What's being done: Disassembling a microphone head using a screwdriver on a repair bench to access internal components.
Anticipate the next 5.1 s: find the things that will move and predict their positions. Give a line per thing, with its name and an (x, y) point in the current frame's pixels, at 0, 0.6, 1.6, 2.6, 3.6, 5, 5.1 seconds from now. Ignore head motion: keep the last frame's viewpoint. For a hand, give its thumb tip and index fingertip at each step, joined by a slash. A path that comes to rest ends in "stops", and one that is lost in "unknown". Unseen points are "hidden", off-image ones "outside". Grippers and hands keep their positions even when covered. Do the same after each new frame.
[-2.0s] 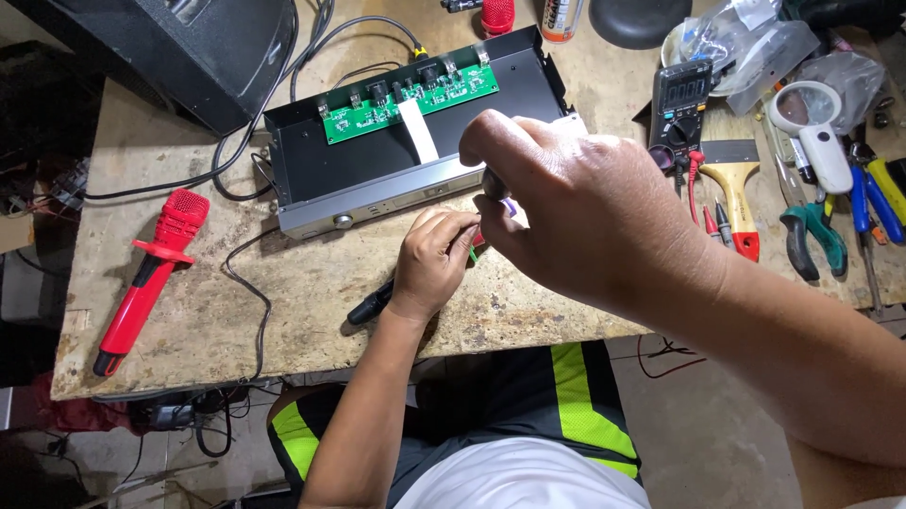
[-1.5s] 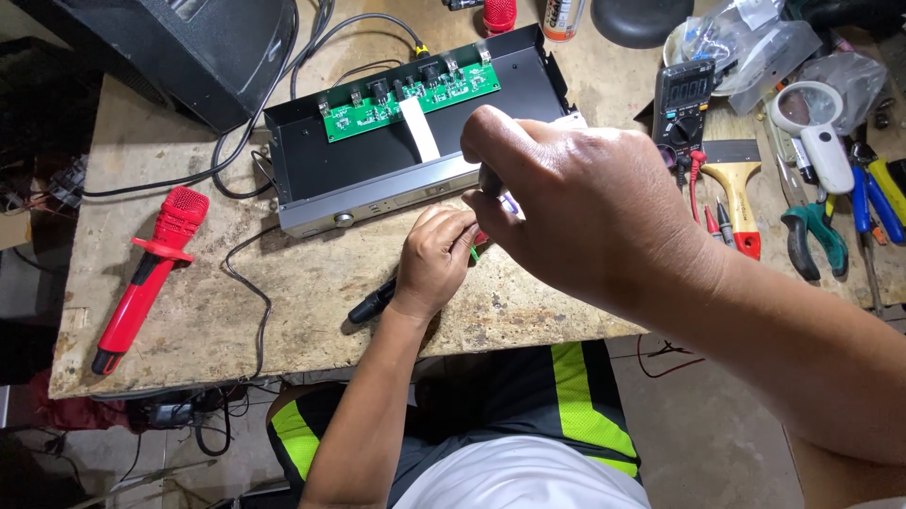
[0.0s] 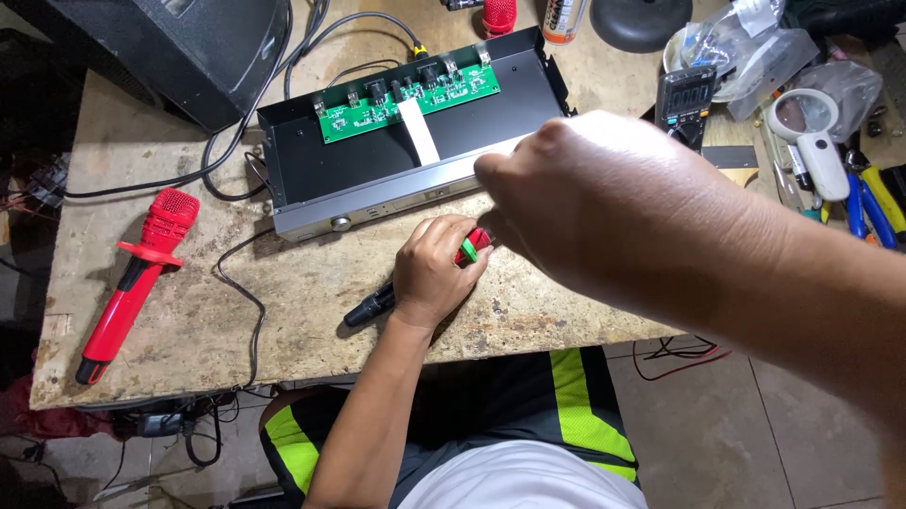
red microphone with green ring and purple capsule: (436, 269) (430, 267) (432, 266) (439, 286) (428, 359) (436, 380) (438, 378)
long screwdriver with red and black handle: (498, 219) (498, 198) (501, 204) (692, 350) (589, 380) (611, 401) (612, 403)
left hand: (488, 248)/(475, 223) (486, 248)/(476, 222) (491, 250)/(479, 220) (462, 231)/(477, 236) (427, 276)/(473, 294) (457, 308)/(484, 330) (457, 308)/(484, 329)
right hand: (493, 224)/(529, 216) (501, 212)/(522, 193) (509, 221)/(530, 220) (735, 390)/(727, 372) (612, 402)/(604, 380) (630, 418)/(608, 405) (630, 419)/(611, 405)

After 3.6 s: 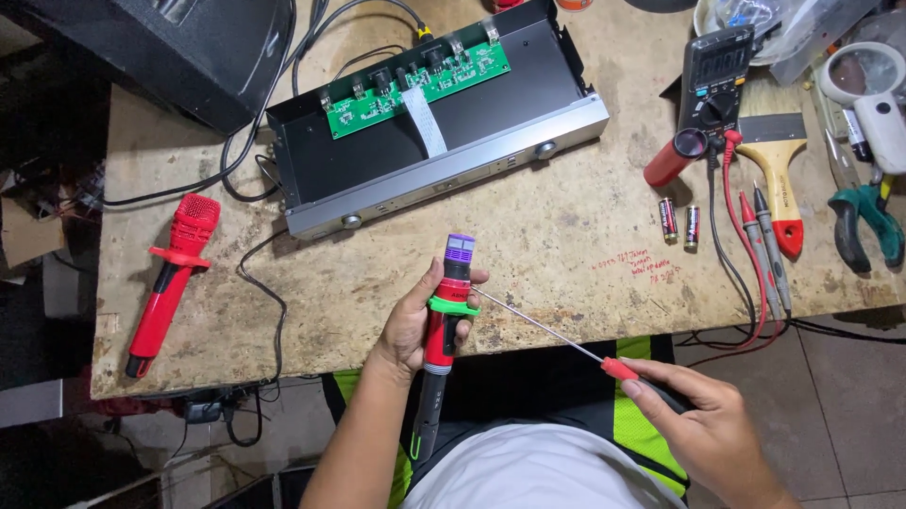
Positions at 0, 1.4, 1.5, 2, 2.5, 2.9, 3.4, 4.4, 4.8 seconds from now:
red microphone with green ring and purple capsule: (440, 344) (447, 364) stops
long screwdriver with red and black handle: (606, 363) (631, 385) (632, 386) (635, 383) (628, 376) (623, 365) (629, 366) (627, 366) (635, 353)
left hand: (436, 261)/(484, 277) (466, 293)/(497, 314) (466, 293)/(497, 313) (468, 293)/(495, 313) (466, 289)/(493, 311) stops
right hand: (630, 387)/(622, 363) (650, 403)/(628, 388) (650, 403)/(631, 388) (653, 400)/(631, 389) (640, 394)/(631, 362) (632, 385)/(625, 358) (636, 386)/(624, 359) (633, 373)/(617, 377) (640, 372)/(638, 362)

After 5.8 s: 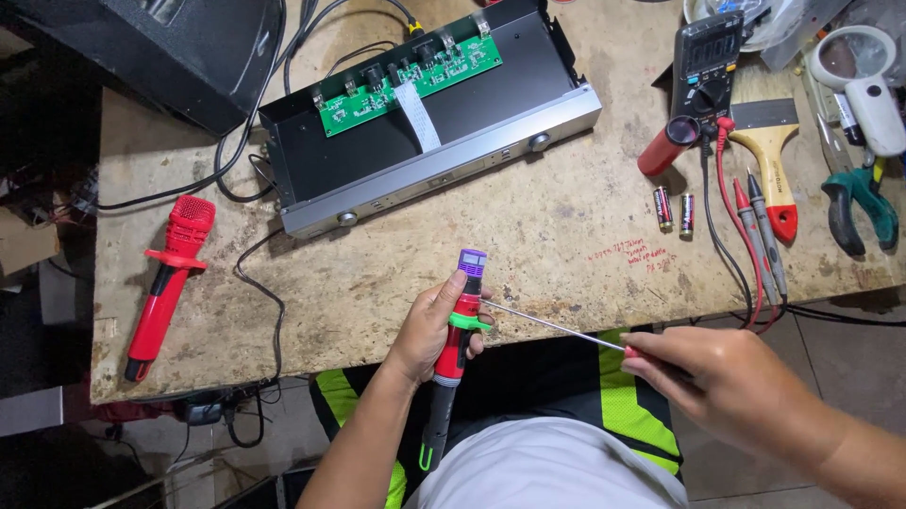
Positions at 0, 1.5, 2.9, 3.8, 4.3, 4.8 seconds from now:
red microphone with green ring and purple capsule: (450, 358) (454, 355) (487, 282) (480, 303) (482, 322) (517, 321)
long screwdriver with red and black handle: (626, 349) (607, 306) (636, 248) (597, 374) (605, 333) (573, 333)
left hand: (460, 274)/(490, 297) (464, 264)/(495, 287) (503, 198)/(523, 211) (471, 248)/(484, 228) (487, 260)/(495, 243) (471, 255)/(494, 258)
right hand: (632, 367)/(624, 345) (659, 338)/(610, 301) (610, 241)/(610, 249) (593, 397)/(575, 369) (609, 354)/(587, 315) (530, 380)/(560, 345)

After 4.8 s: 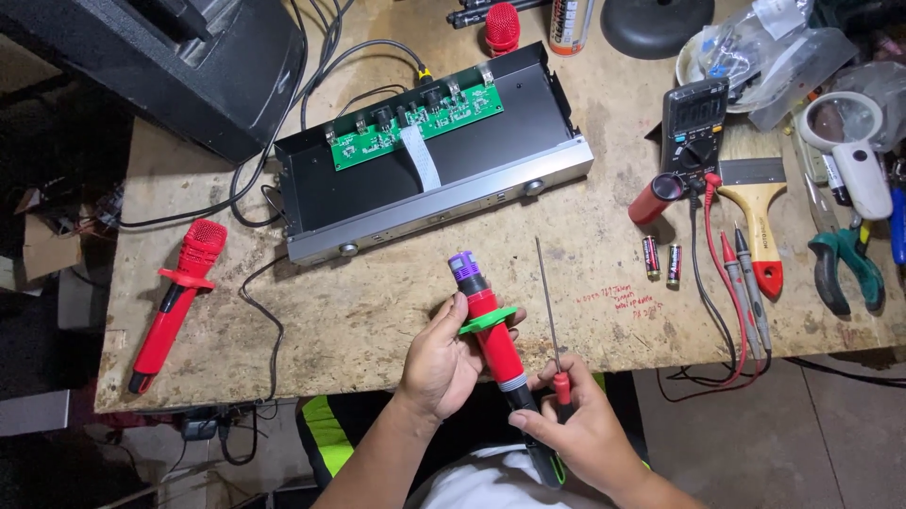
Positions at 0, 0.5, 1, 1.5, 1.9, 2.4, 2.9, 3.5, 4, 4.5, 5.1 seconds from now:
red microphone with green ring and purple capsule: (504, 359) (476, 367) (457, 364) (448, 361) (449, 358) (452, 359) (451, 359) (445, 332) (438, 319) stops
long screwdriver with red and black handle: (559, 373) (563, 377) (592, 392) (599, 398) (604, 395) (609, 406) (608, 404) (600, 368) (582, 378) stops
left hand: (461, 294)/(484, 298) (463, 290)/(506, 292) (454, 286)/(480, 310) (464, 295)/(479, 314) (465, 293)/(480, 309) (476, 298)/(481, 297) (472, 293)/(483, 293) (483, 270)/(483, 268) (494, 246)/(494, 247) (504, 254)/(498, 275) (508, 267)/(504, 272)
right hand: (515, 418)/(546, 385) (554, 408)/(548, 363) (600, 420)/(589, 384) (609, 416)/(591, 389) (617, 403)/(588, 390) (621, 406)/(588, 405) (617, 400)/(586, 406) (613, 374)/(593, 369) (597, 393)/(580, 377) (596, 391)/(575, 373) (591, 392)/(570, 374)

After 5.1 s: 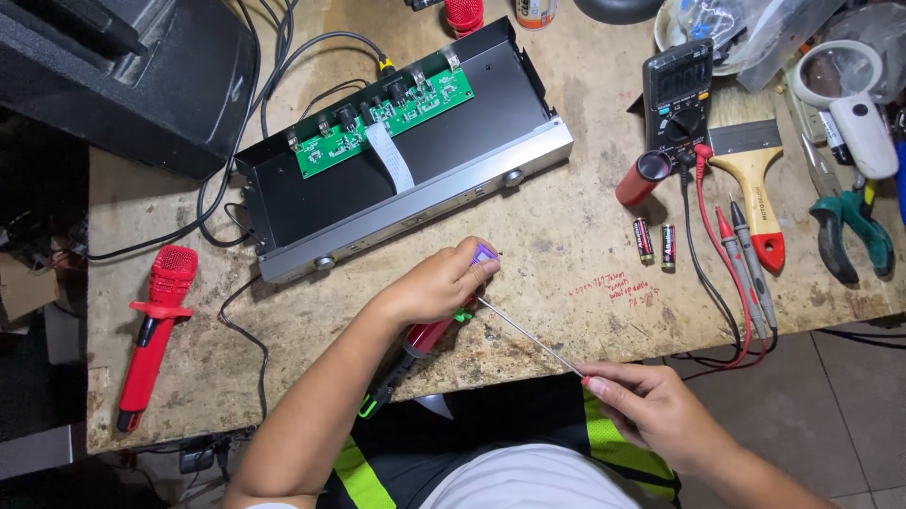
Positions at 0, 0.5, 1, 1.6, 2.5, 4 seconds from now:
right hand: (594, 385)/(571, 367) (595, 382)/(579, 375) (595, 376)/(606, 389) (591, 382)/(596, 368) (599, 371)/(591, 394) (595, 373)/(587, 374)

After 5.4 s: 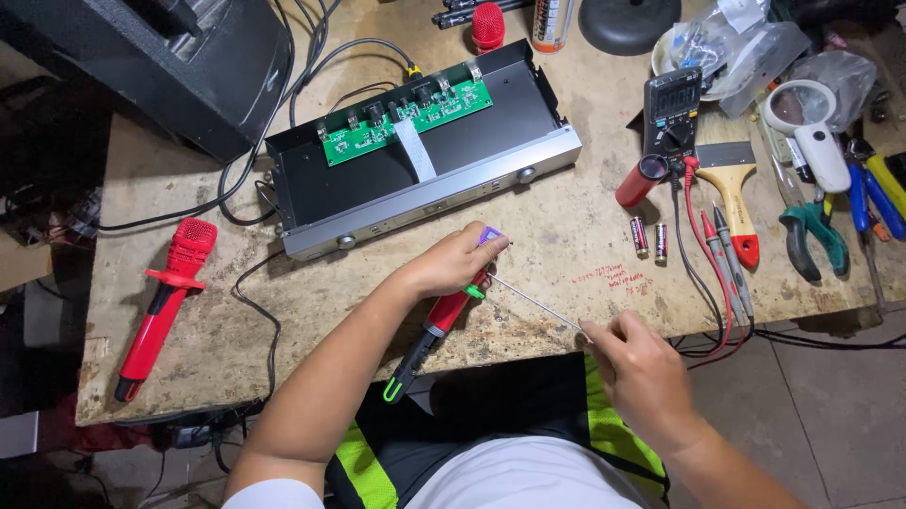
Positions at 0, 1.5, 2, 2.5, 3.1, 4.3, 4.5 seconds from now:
red microphone with green ring and purple capsule: (444, 312) (447, 314) (449, 316) (451, 313) (452, 311) (487, 477) (486, 478)
long screwdriver with red and black handle: (592, 335) (618, 311) (617, 302) (620, 302) (622, 267) stops
left hand: (504, 240)/(491, 255) (503, 228)/(499, 232) (517, 233)/(513, 225) (542, 266)/(514, 256) (496, 318)/(450, 256) (512, 501)/(519, 459) (516, 505)/(518, 461)
right hand: (597, 350)/(582, 326) (591, 307)/(582, 308) (593, 298)/(577, 290) (594, 298)/(581, 290) (596, 262)/(588, 248) (542, 491)/(531, 461) (543, 492)/(529, 455)

